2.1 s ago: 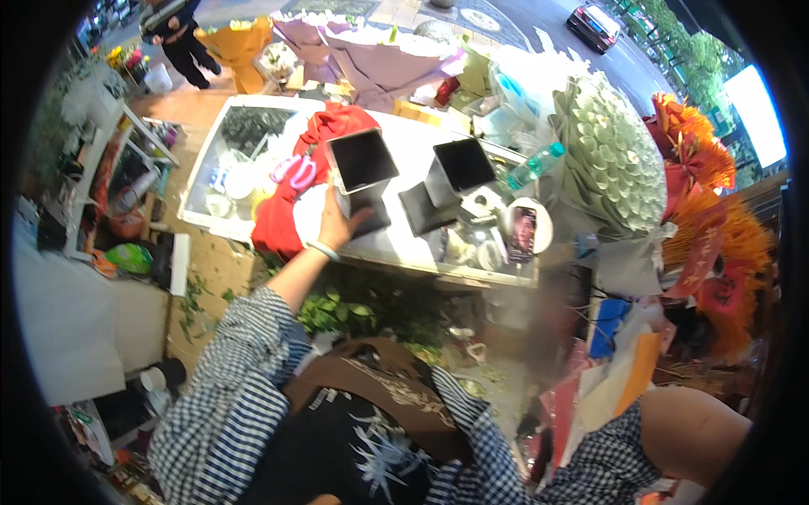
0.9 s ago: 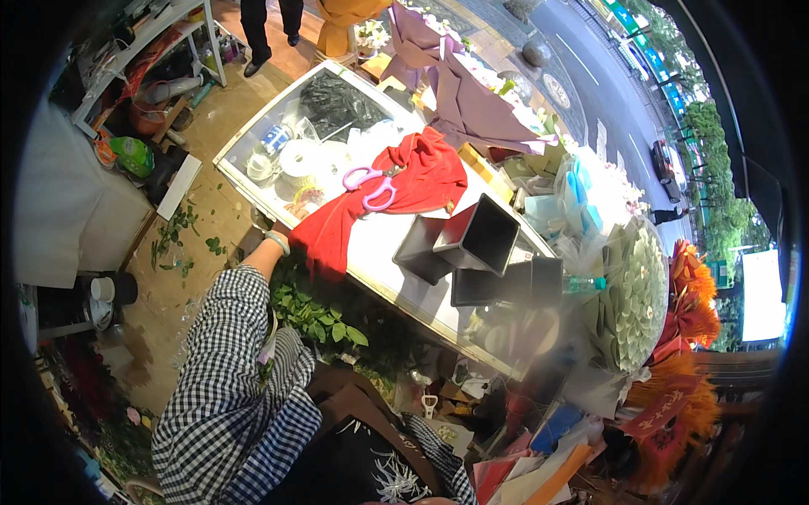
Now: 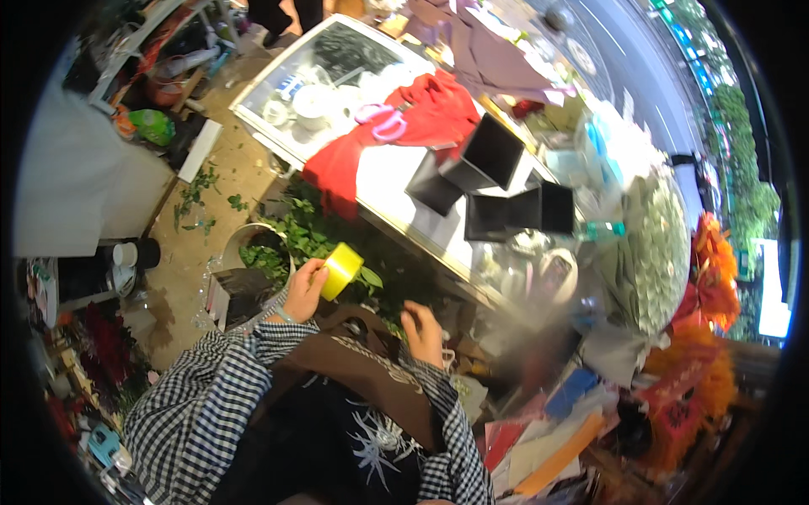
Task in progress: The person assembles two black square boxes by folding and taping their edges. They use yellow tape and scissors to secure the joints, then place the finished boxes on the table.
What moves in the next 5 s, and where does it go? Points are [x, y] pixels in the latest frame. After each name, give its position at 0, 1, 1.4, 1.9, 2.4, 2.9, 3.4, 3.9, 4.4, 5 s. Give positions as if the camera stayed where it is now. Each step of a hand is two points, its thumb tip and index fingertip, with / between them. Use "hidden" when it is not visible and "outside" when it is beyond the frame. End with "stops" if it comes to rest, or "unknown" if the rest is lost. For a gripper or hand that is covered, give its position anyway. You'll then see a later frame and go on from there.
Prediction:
yellow tape roll: [339, 271] [434, 350] [413, 354] [410, 361] [406, 369] [406, 369] [406, 370] [434, 384] [434, 378] [408, 368]
left hand: [326, 271]/[327, 269] [434, 304]/[452, 318] [425, 318]/[437, 323] [419, 333]/[431, 333] [413, 344]/[427, 346] unknown
right hand: [406, 316]/[408, 305] [480, 345]/[478, 318] [444, 351]/[436, 334] outside/[515, 498] outside outside outside [468, 369]/[449, 350] [460, 360]/[454, 356] [429, 354]/[418, 356]

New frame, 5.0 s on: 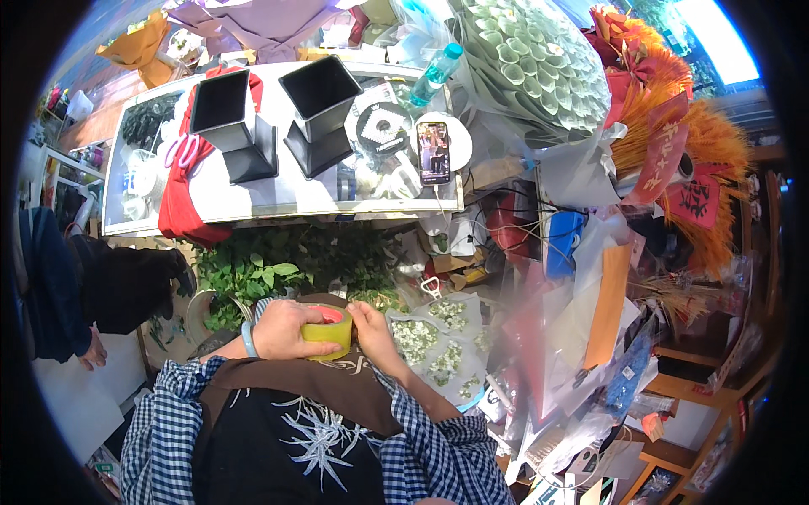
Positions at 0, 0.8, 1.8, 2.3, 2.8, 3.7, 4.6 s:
yellow tape roll: [326, 332] [316, 326] [327, 331] [340, 353] [339, 360] [336, 353] [312, 334]
left hand: [334, 351]/[326, 325] [300, 281]/[325, 297] [329, 318]/[334, 315] [315, 349]/[334, 341] [316, 343]/[331, 335] [319, 343]/[337, 337] [320, 294]/[332, 314]
right hand: [348, 305]/[342, 313] [356, 317]/[336, 306] [332, 297]/[343, 307] [360, 319]/[356, 333] [336, 343]/[344, 337] [334, 329]/[338, 326] [314, 353]/[315, 344]

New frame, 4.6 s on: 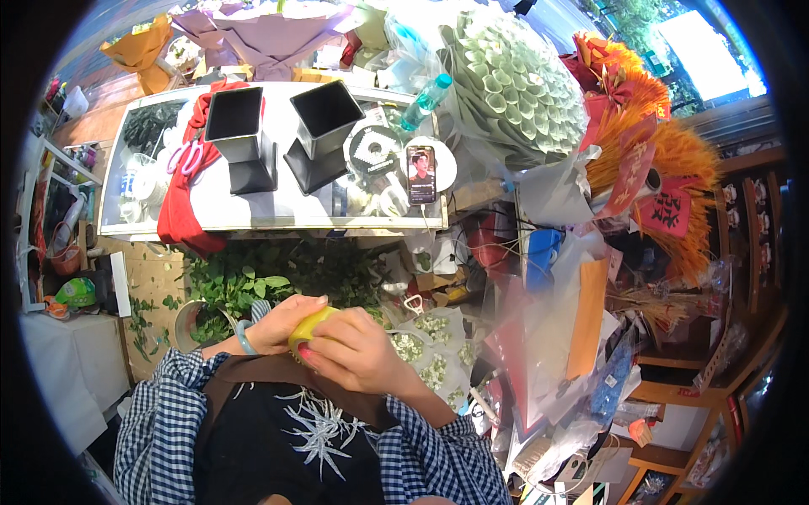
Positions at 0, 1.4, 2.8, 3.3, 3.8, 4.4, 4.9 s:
yellow tape roll: [313, 333] [330, 312] [332, 335] [337, 325] [338, 336] [356, 337] [312, 373]
left hand: [319, 298]/[330, 317] [334, 311]/[326, 309] [337, 346]/[341, 354] [321, 307]/[336, 312] [321, 331]/[335, 322] [328, 334]/[341, 330] [282, 377]/[303, 358]
right hand: [316, 350]/[319, 340] [356, 297]/[357, 289] [351, 313]/[339, 297] [358, 289]/[347, 301] [343, 310]/[348, 328] [372, 300]/[362, 313] [327, 341]/[330, 352]

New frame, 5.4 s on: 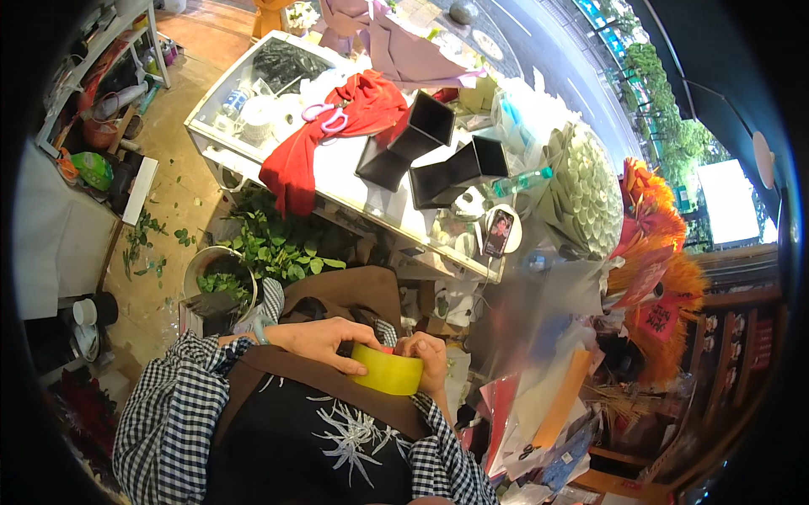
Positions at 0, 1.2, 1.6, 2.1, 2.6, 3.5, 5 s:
yellow tape roll: [386, 369] [361, 381] [398, 367] [471, 313] [505, 309] [504, 310] [487, 302]
left hand: [365, 375]/[386, 354] [346, 382]/[353, 369] [385, 369]/[391, 354] [480, 309]/[465, 309] [505, 304]/[497, 308] [513, 304]/[502, 312] [492, 264]/[494, 280]
right hand: [419, 342]/[404, 357] [381, 359]/[370, 372] [424, 346]/[409, 356] [481, 299]/[474, 302] [513, 292]/[508, 297] [510, 295]/[504, 302] [518, 273]/[506, 275]

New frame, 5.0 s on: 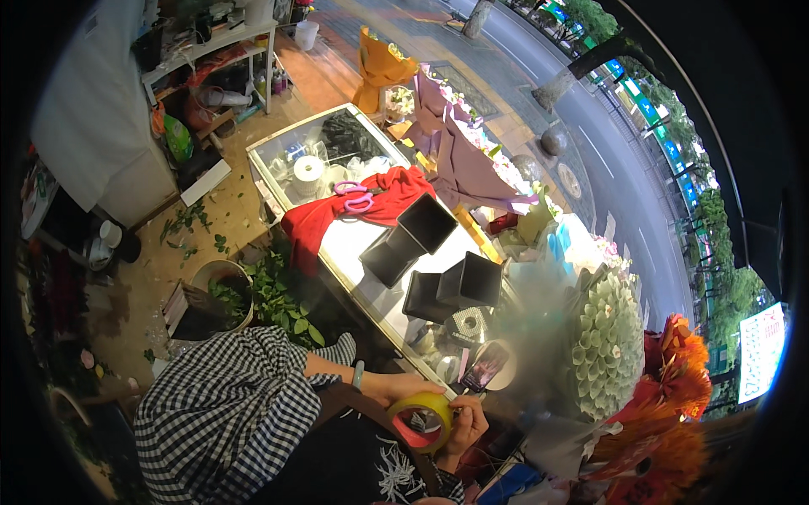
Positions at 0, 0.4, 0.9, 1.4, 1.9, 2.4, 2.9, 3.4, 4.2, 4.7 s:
left hand: [444, 388]/[443, 405] [445, 394]/[445, 406] [439, 391]/[442, 401] [437, 390]/[438, 405] [442, 404]/[436, 417] [443, 388]/[441, 403] [435, 383]/[424, 404] [432, 389]/[423, 406] [431, 387]/[415, 406] [429, 385]/[414, 404]
right hand: [465, 406]/[453, 404] [463, 406]/[453, 403] [450, 401]/[444, 400] [459, 399]/[448, 404] [453, 419]/[451, 417] [449, 406]/[454, 406] [440, 403]/[446, 405] outside outside outside

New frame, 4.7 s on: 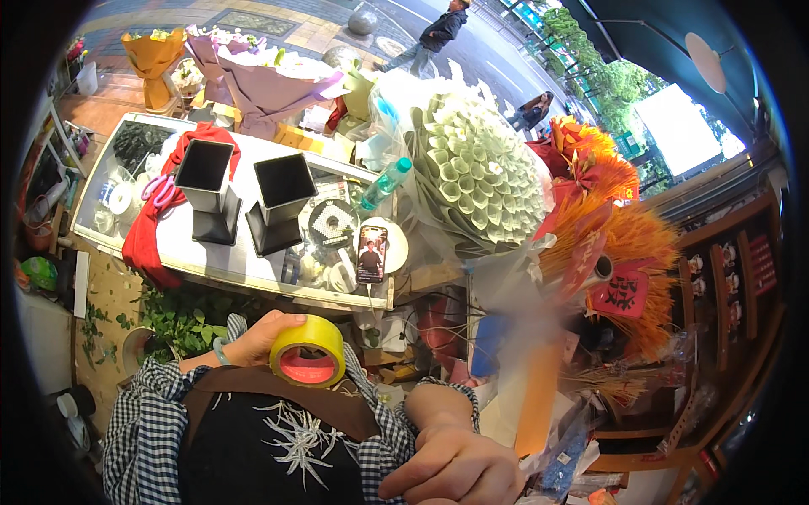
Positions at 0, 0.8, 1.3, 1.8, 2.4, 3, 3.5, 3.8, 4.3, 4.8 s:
yellow tape roll: [307, 352] [307, 351] [308, 350] [310, 353] [307, 350] [307, 356] [307, 353] [291, 359] [303, 361] [299, 364]
left hand: [302, 314]/[307, 340] [303, 313]/[308, 340] [304, 313]/[312, 336] [307, 314]/[320, 333] [303, 313]/[319, 324] [306, 327]/[323, 331] [306, 325]/[321, 329] [299, 309]/[313, 325] [316, 328]/[333, 322] [299, 314]/[310, 334]
right hand: outside outside outside outside/[425, 503] outside/[341, 504] outside outside [302, 374]/[301, 368] [297, 342]/[298, 331] [311, 345]/[314, 336]

